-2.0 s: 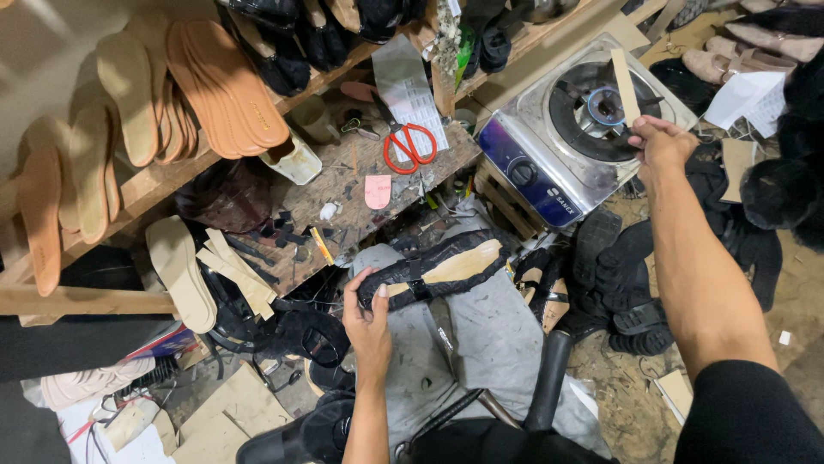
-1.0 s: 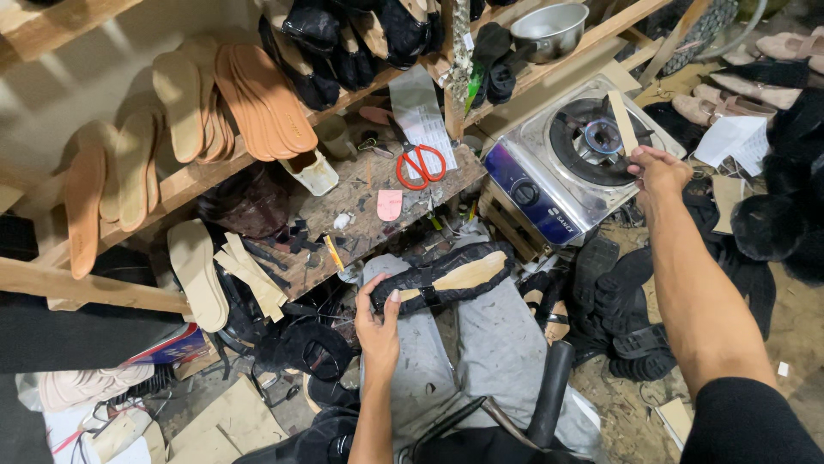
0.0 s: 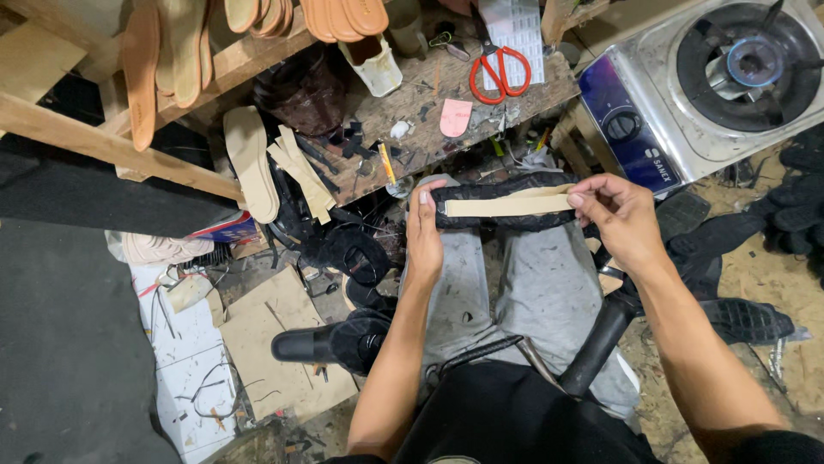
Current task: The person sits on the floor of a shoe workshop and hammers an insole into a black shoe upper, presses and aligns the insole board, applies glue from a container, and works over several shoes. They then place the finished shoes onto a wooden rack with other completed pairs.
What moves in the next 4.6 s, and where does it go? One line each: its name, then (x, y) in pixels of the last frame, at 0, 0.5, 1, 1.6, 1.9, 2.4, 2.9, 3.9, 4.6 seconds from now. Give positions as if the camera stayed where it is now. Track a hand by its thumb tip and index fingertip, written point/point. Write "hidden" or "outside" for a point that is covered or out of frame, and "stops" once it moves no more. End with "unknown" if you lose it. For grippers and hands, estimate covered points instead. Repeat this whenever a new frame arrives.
black shoe upper with tan insole: (505, 206) (502, 203) (512, 207) (509, 208) (512, 207) (509, 206) (507, 209) (511, 211) (582, 266)
black-handled hammer: (594, 353) (594, 353) (551, 301) (581, 291) (537, 260) (627, 323) (567, 253) (602, 293) (595, 347)
left hand: (422, 194)/(443, 184) (448, 200)/(438, 184) (438, 199)/(448, 186) (425, 198)/(445, 189) (424, 197)/(444, 188) (458, 205)/(442, 188) (456, 199)/(443, 185) (441, 198)/(440, 190) (538, 315)/(545, 274)
right hand: (573, 197)/(573, 194) (595, 291)/(600, 252) (577, 339)/(577, 295) (516, 270)/(523, 262) (511, 272)/(518, 253) (565, 305)/(575, 281) (553, 273)/(566, 251) (606, 297)/(598, 284) (562, 325)/(597, 279)

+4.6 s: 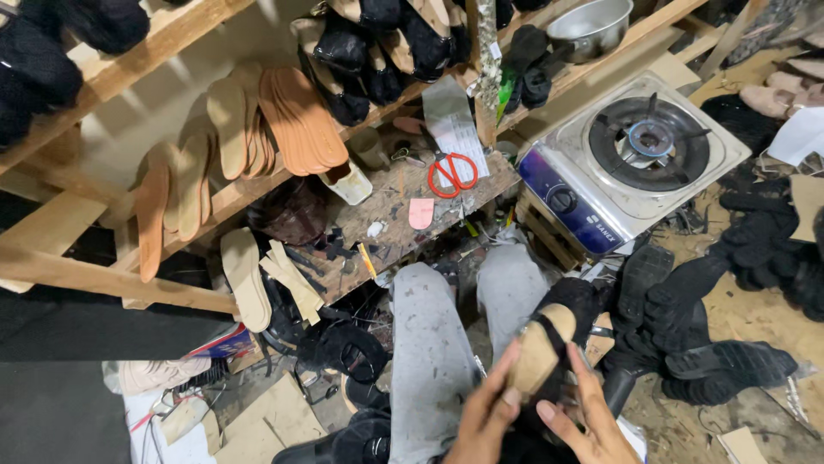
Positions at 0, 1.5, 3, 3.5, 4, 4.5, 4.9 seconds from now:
black buckled shoe upper with tan insole: hidden (566, 259) (703, 255) (478, 302) (476, 305) (467, 297) (446, 291)
left hand: (515, 394)/(517, 351) (414, 314)/(405, 298) (523, 311)/(531, 290) (439, 330)/(419, 302) (349, 319)/(345, 308) (421, 335)/(393, 313) (409, 329)/(382, 309)

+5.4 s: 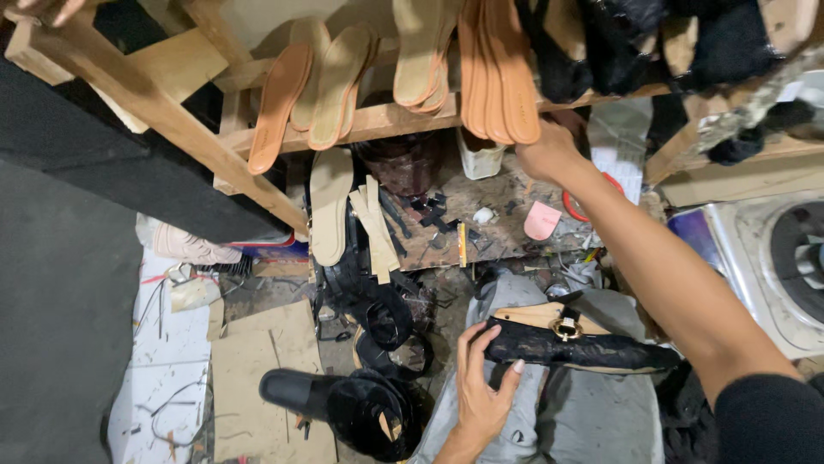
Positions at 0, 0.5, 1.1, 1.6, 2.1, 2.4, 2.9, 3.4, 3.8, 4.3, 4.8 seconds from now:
black buckled shoe upper with tan insole: (579, 343) (610, 345) (613, 347) (616, 351) (620, 357) (623, 384) (621, 397) (621, 397) (604, 377) (619, 357) (601, 341)
beige board strip: hidden hidden hidden hidden hidden hidden (375, 229) (497, 352) (632, 348) (612, 349) (614, 343)
left hand: (517, 365)/(494, 328) (557, 327)/(539, 301) (563, 321)/(552, 298) (564, 324)/(552, 300) (564, 327)/(553, 303) (535, 344)/(536, 327) (387, 248)/(372, 248) (520, 379)/(515, 359) (544, 356)/(536, 329) (539, 310)/(557, 303) (546, 318)/(537, 298)
right hand: (524, 144)/(515, 143) (727, 324)/(711, 294) (651, 392)/(617, 351) (646, 398)/(605, 348) (667, 405)/(627, 361) (699, 457)/(659, 414) outside (627, 448)/(625, 415) (713, 403)/(738, 381) (689, 381)/(714, 363) outside/(729, 441)

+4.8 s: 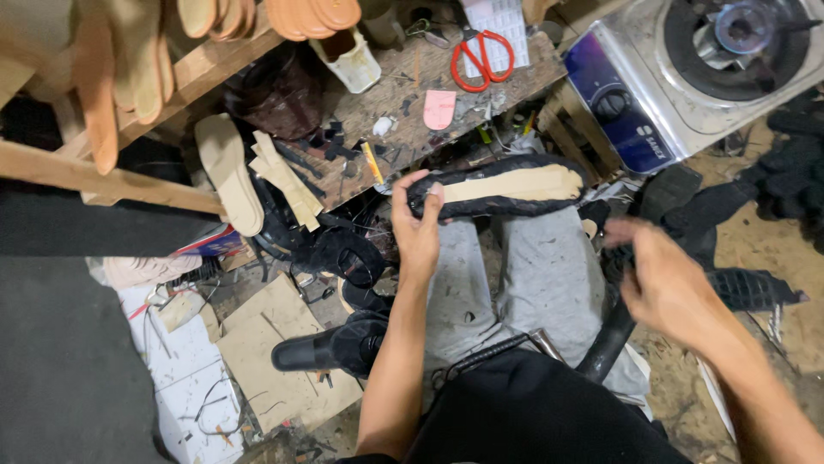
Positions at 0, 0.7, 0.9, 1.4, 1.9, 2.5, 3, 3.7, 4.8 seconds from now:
black-handled hammer: (605, 345) (738, 357) (529, 223) (540, 225) (634, 271) (669, 249) (562, 255) (581, 345) (581, 345)
black buckled shoe upper with tan insole: (497, 189) (506, 190) (503, 190) (507, 187) (507, 190) (505, 191) (509, 191) (572, 167) hidden
beige board strip: (505, 186) (514, 188) (514, 186) (511, 183) (512, 187) (510, 186) (510, 187) (572, 149) hidden
left hand: (439, 189)/(428, 174) (447, 188)/(439, 173) (442, 185)/(436, 169) (441, 184)/(437, 166) (440, 187)/(436, 171) (441, 190)/(435, 171) (477, 216)/(441, 172) (539, 226)/(522, 154) (441, 211)/(432, 191)
right hand: (632, 277)/(617, 229) (613, 327)/(613, 292) (515, 248)/(527, 236) (530, 252)/(537, 238) (578, 247)/(581, 235) (617, 239)/(608, 245) (526, 262)/(526, 240) (607, 290)/(634, 248) outside

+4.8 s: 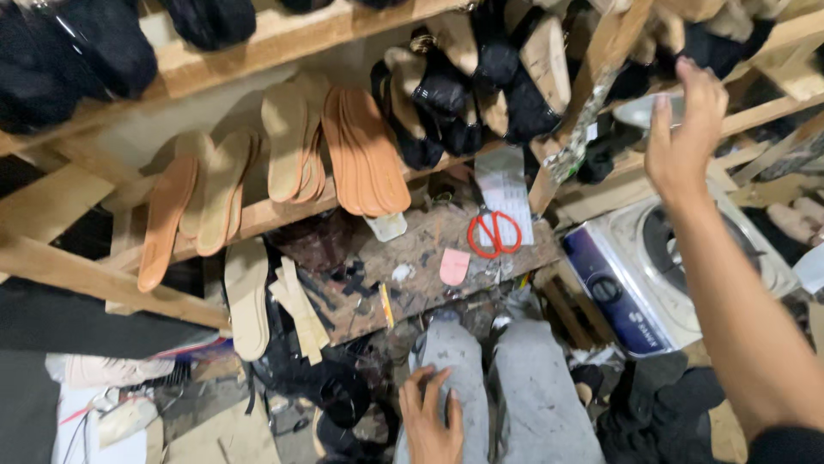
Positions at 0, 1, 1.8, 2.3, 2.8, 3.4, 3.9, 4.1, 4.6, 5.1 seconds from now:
black buckled shoe upper with tan insole: hidden (572, 404) (731, 443) (555, 405) (529, 414) (529, 414) (529, 414) (520, 418) (520, 378) (518, 382)
beige board strip: hidden hidden hidden hidden hidden (292, 298) outside outside outside outside
left hand: (452, 396)/(446, 372) (470, 390)/(448, 349) (551, 453)/(542, 400) (512, 459)/(514, 417) (327, 331)/(319, 327) (300, 314)/(287, 314) outside outside/(455, 438) (464, 379)/(455, 353) (467, 390)/(458, 365)
right hand: (664, 110)/(676, 81) (562, 408)/(569, 422) outside outside/(604, 459) outside outside outside/(577, 458) outside/(596, 450) (627, 463)/(631, 432) (543, 285)/(541, 251)

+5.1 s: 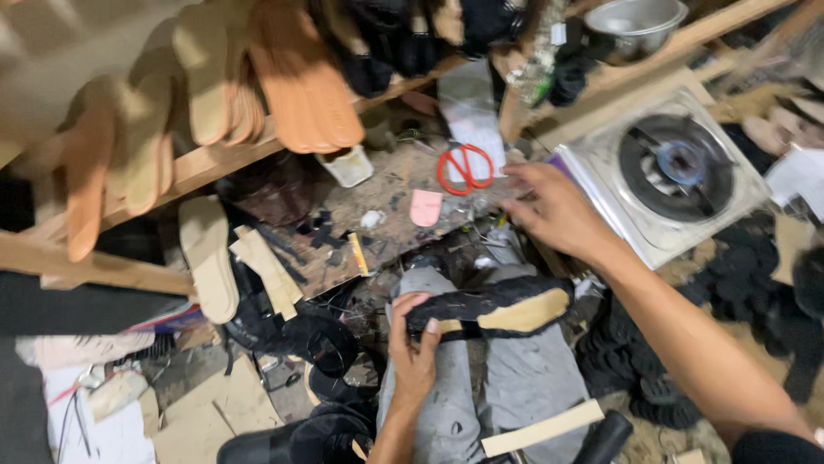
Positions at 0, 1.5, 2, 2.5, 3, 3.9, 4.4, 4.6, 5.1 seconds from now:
black-handled hammer: (603, 441) (603, 441) (603, 441) (603, 441) (603, 441) (603, 441) (603, 441) (603, 441) outside
beige board strip: (542, 428) (542, 428) (542, 428) (542, 428) (542, 428) (490, 310) (492, 306) (491, 303) (503, 298)
left hand: (436, 323)/(425, 299) (431, 310)/(421, 292) (433, 316)/(426, 298) (427, 317)/(420, 298) (427, 328)/(421, 308) (407, 336)/(424, 315) (434, 329)/(423, 312) (433, 324)/(422, 308) (448, 326)/(431, 307)
right hand: (510, 207)/(507, 171) (543, 287)/(517, 263) (518, 362)/(472, 329) (539, 360)/(495, 329) (581, 372)/(563, 343) (561, 308)/(593, 268) (589, 378)/(599, 345) outside/(568, 431) outside/(657, 461)

